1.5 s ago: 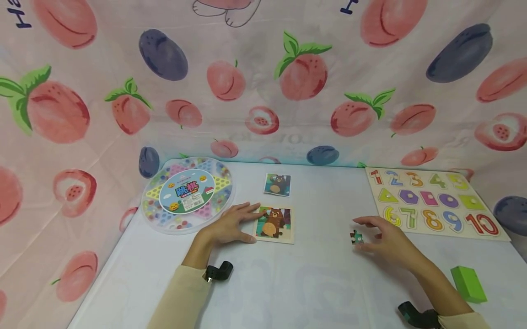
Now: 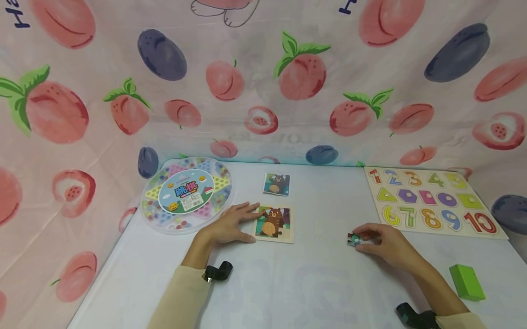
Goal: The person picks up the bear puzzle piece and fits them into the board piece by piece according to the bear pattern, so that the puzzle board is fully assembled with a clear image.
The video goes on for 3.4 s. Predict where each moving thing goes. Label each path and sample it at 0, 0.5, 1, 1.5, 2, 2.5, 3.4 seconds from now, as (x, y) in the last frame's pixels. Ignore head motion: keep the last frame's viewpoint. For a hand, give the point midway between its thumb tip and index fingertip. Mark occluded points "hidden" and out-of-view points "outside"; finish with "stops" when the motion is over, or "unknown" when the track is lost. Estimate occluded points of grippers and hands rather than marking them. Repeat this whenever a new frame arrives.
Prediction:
small green jigsaw piece: (354, 239) (330, 233) (299, 227) (285, 229) stops
right hand: (353, 240) (332, 234) (302, 228) (286, 231) (285, 234) stops

